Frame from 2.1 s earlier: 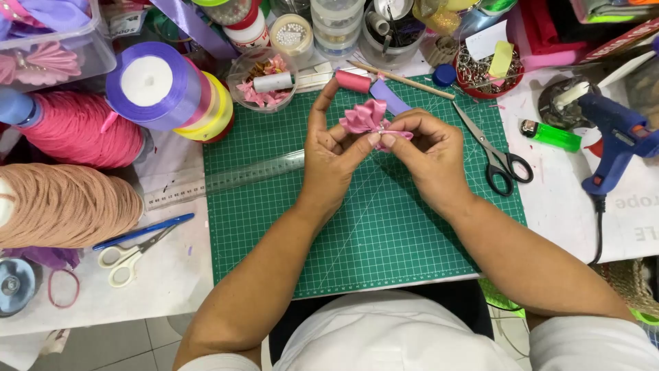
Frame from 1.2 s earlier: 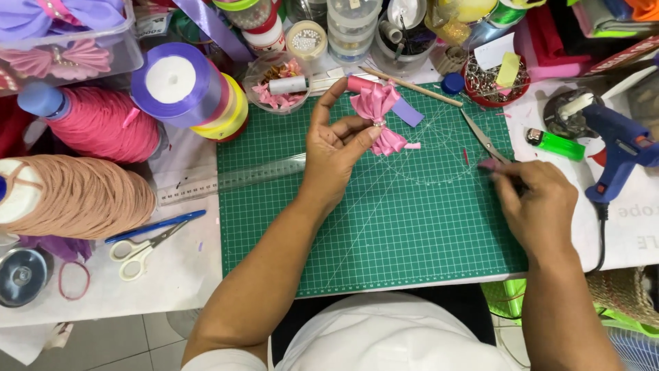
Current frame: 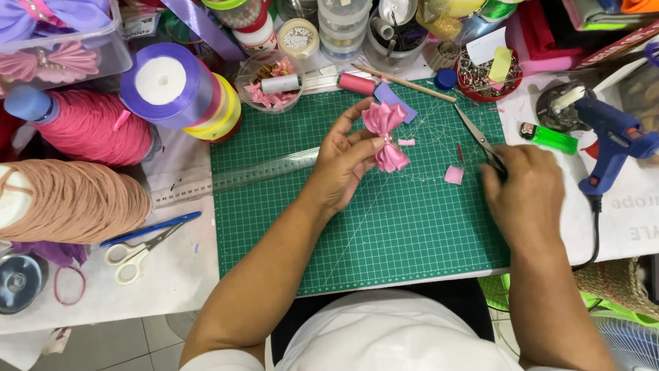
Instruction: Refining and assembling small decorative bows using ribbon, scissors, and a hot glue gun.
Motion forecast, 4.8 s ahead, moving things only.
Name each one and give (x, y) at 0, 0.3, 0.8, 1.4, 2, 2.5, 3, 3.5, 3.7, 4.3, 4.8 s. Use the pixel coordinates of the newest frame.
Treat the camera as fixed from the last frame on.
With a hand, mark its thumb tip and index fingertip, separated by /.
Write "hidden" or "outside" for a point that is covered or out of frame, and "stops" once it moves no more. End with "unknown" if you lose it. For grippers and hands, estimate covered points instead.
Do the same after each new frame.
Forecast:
pink satin ribbon bow: (386, 137) (387, 132) (391, 139) (391, 136) (390, 134) (377, 124) (355, 113) (368, 128) (378, 134) (362, 124) (347, 110)
black-handled scissors: (484, 144) (492, 158) (505, 164) (431, 220) (436, 211) (439, 203) (455, 173) stops
white-handled scissors: (140, 251) (140, 251) (140, 251) (140, 251) (140, 251) (140, 251) (140, 251) (140, 251) (139, 250) (224, 244) (389, 217)
blue ballpoint pen: (150, 229) (150, 229) (150, 229) (150, 229) (150, 229) (150, 229) (150, 229) (150, 229) (196, 217) (184, 212) (184, 212)
left hand: (383, 144)/(373, 103) (381, 141)/(369, 95) (388, 149)/(377, 102) (386, 147)/(369, 99) (390, 145)/(369, 90) (376, 138)/(348, 82) (355, 121)/(323, 92) (370, 135)/(345, 92) (377, 139)/(359, 98) (360, 131)/(343, 93) (348, 114)/(328, 84)
right hand: (484, 167)/(498, 147) (511, 185)/(520, 173) (518, 194)/(542, 174) (439, 255)/(431, 248) (445, 242)/(438, 242) (440, 236)/(445, 228) (403, 202)/(382, 193) (137, 238)/(135, 243) (163, 233)/(163, 242) (241, 214)/(250, 217) (391, 202)/(391, 191)

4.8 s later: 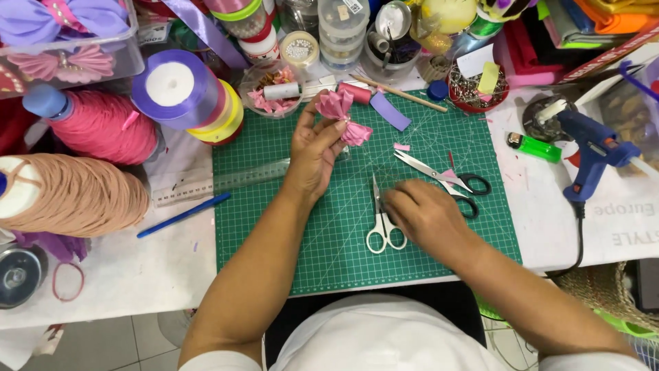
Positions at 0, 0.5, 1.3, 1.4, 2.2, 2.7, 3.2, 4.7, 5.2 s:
pink satin ribbon bow: (343, 118) (346, 119) (374, 149) (377, 149) (396, 162) (397, 164) (398, 164) (401, 179) (398, 172)
white-handled scissors: (382, 221) (405, 223) (420, 208) (421, 208) (432, 221) (431, 221) (430, 221) (449, 226) (453, 228)
left hand: (344, 123)/(325, 94) (348, 127)/(326, 95) (376, 155)/(380, 172) (377, 154)/(379, 166) (392, 170)/(372, 116) (395, 174)/(376, 117) (397, 173)/(376, 118) (397, 189)/(386, 108) (394, 182)/(376, 103)
right hand: (384, 206)/(384, 196) (419, 242)/(427, 226) (440, 218)/(444, 212) (440, 218)/(444, 212) (445, 242)/(432, 252) (442, 241)/(433, 252) (434, 241)/(432, 248) (466, 243)/(470, 256) (468, 252)/(471, 261)

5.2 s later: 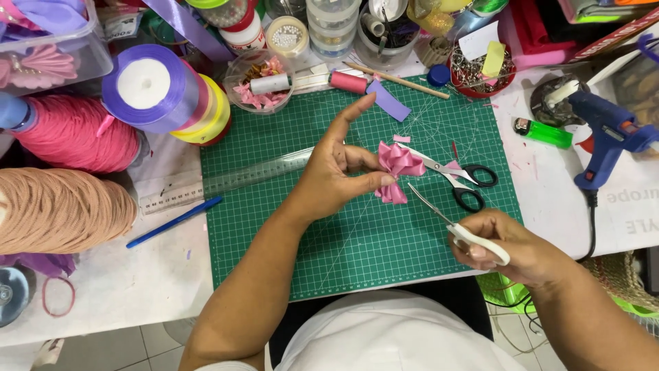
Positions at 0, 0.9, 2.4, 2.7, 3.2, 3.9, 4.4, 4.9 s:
pink satin ribbon bow: (395, 171) (389, 161) (392, 158) (372, 137) (370, 140) (380, 147) (383, 148) (385, 151)
white-handled scissors: (456, 228) (441, 203) (427, 180) (444, 173) (429, 191) (415, 184) stops
left hand: (392, 182)/(370, 96) (387, 172)/(358, 90) (397, 169)/(357, 113) (371, 144)/(338, 96) (368, 147)/(370, 136) (390, 157)/(385, 141) stops
right hand: (472, 254)/(475, 261) (455, 216)/(480, 223) (438, 184)/(449, 203) (449, 186)/(472, 194) (442, 209)/(447, 177) (398, 153)/(396, 151) (399, 154)/(401, 155) (405, 146)/(401, 154)

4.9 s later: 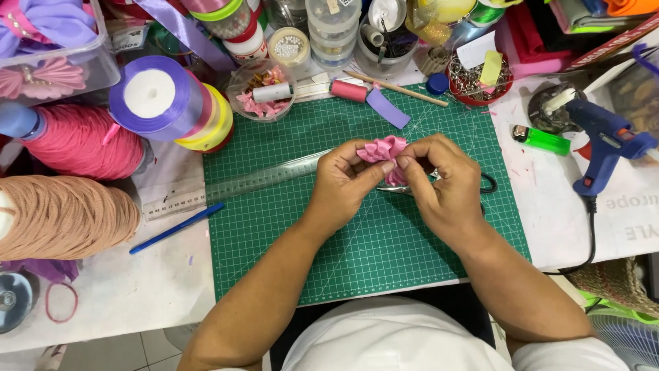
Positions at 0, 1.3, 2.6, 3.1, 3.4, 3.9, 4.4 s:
blue hot glue gun: (604, 137) (604, 137) (478, 204) (475, 201) stops
left hand: (397, 164)/(391, 146) (387, 165)/(363, 116) (394, 167)/(365, 115) stops
right hand: (407, 153)/(402, 161) (537, 183)/(545, 190) (466, 216)/(456, 251) (464, 211)/(452, 231) (465, 214)/(453, 228) stops

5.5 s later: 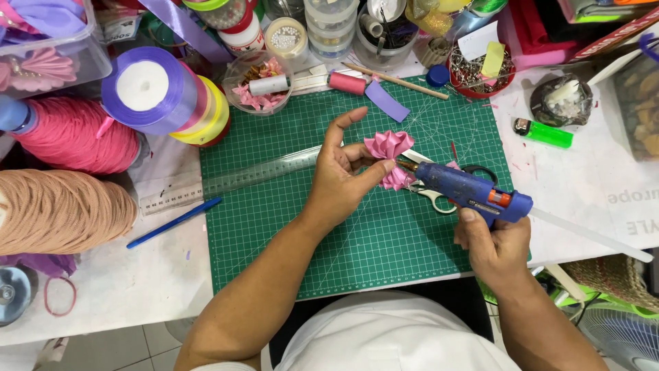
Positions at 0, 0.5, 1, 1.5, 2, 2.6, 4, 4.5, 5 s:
pink satin ribbon bow: (392, 159) (392, 159) (392, 159) (386, 154) (381, 151) (382, 152) (392, 159) (394, 163) (393, 166)
blue hot glue gun: (474, 194) (473, 194) (474, 194) (606, 160) (618, 122) (610, 131) stops
left hand: (394, 167)/(366, 111) (394, 167)/(366, 111) (394, 167)/(366, 110) (385, 163)/(360, 112) (381, 158)/(354, 111) (382, 159)/(356, 109) (395, 166)/(364, 108) (393, 170)/(364, 110) (393, 173)/(367, 111)
right hand: (467, 209)/(457, 226) (467, 210)/(457, 226) (465, 209)/(457, 224) (582, 171)/(566, 177) (604, 129)/(618, 126) (543, 186)/(545, 175) (420, 160)/(414, 149) (394, 162)/(395, 167) (396, 166)/(398, 174)

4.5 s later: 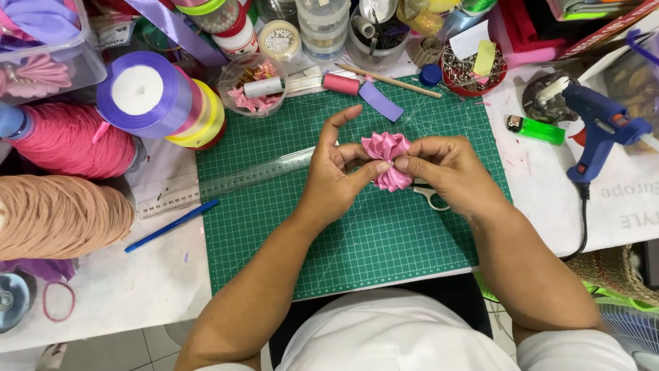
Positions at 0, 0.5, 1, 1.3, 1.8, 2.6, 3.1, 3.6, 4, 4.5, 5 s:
left hand: (388, 168)/(359, 109) (388, 171)/(361, 110) (385, 170)/(360, 112) (384, 169)/(360, 112) (386, 169)/(359, 105) (385, 163)/(350, 100) (395, 172)/(367, 107) (398, 172)/(364, 104) (395, 174)/(370, 106) (395, 176)/(377, 114) (392, 171)/(366, 114)
right hand: (389, 160)/(391, 165) (391, 164)/(393, 171) (391, 165)/(393, 172) (389, 164)/(392, 171) (389, 158)/(393, 164) (403, 155)/(402, 152) (398, 162)/(400, 157) (398, 164)/(403, 159) (396, 169)/(403, 166) (397, 167)/(403, 170) (412, 164)/(417, 169)

